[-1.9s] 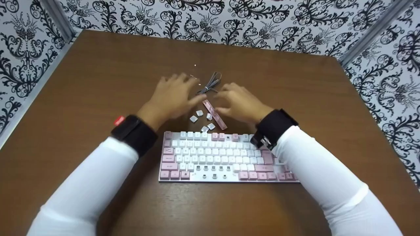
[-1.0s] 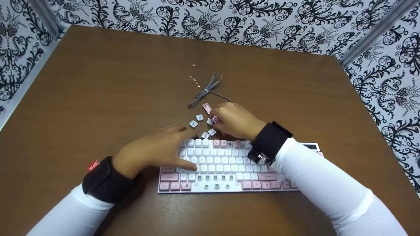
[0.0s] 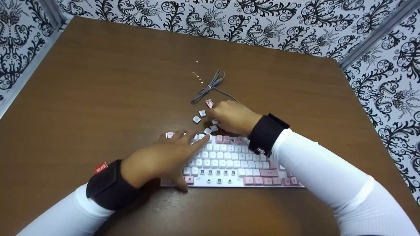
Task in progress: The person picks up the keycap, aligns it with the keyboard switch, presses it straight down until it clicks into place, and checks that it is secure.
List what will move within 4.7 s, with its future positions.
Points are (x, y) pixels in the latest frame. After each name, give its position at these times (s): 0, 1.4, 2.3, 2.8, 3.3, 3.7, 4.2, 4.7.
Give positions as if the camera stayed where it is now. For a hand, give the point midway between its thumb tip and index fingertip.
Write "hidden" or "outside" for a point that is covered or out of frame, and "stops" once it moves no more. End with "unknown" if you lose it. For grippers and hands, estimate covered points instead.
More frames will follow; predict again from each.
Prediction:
right hand: (215, 124) (209, 125) (214, 126) (218, 142) (207, 172) stops

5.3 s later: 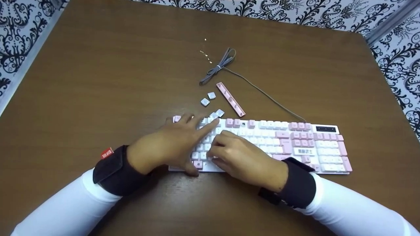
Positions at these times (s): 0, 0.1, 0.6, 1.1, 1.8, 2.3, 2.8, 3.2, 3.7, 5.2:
white keycap: (220, 113) (220, 113) (220, 113) (220, 113) (220, 113) (220, 113) (220, 113) (219, 111) hidden (225, 101)
white keycap: (213, 115) (213, 115) (213, 115) (213, 115) (213, 115) (213, 115) (213, 115) (213, 115) (213, 109) (216, 103)
right hand: (212, 161) (212, 160) (212, 158) (213, 158) (217, 161) (227, 149) (235, 116) (216, 117) (215, 112) (225, 104)

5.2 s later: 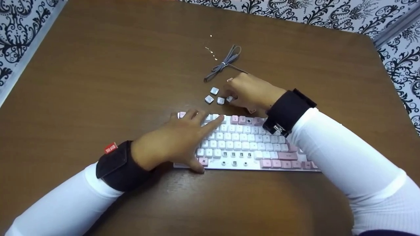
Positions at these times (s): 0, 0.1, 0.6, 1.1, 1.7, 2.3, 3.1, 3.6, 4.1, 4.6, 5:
white keycap: (230, 99) (230, 98) (231, 98) (234, 99) (233, 97) hidden hidden (246, 154) stops
right hand: (229, 102) (230, 101) (233, 101) (239, 100) (233, 101) (237, 101) (247, 134) (248, 158) stops

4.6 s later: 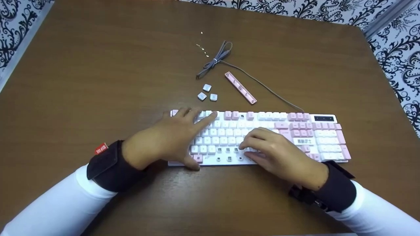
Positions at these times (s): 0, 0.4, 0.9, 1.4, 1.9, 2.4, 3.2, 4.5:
right hand: (244, 154) (242, 154) (244, 151) (245, 153) (246, 156) (245, 150) (243, 92) (242, 90)

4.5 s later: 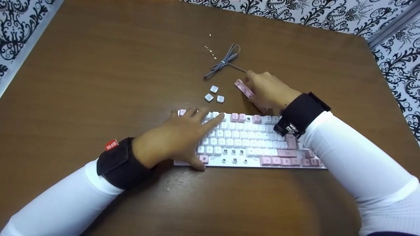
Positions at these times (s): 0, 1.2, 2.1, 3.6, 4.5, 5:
pink spacebar keycap: (251, 95) (253, 95) (250, 98) (232, 157) stops
right hand: (249, 93) (251, 103) (253, 107) (236, 161) (231, 163) (232, 163)

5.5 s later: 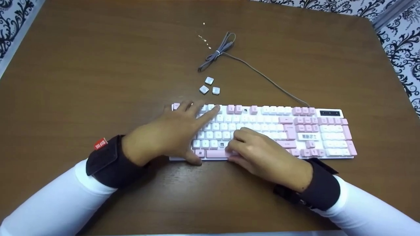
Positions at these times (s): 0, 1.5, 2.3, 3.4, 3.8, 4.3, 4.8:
white keycap: (216, 90) (216, 90) hidden (232, 89) (236, 89) (236, 92) (237, 98)
right hand: (229, 157) (216, 87) (215, 90) (233, 92) (236, 93) (236, 96) (238, 102)

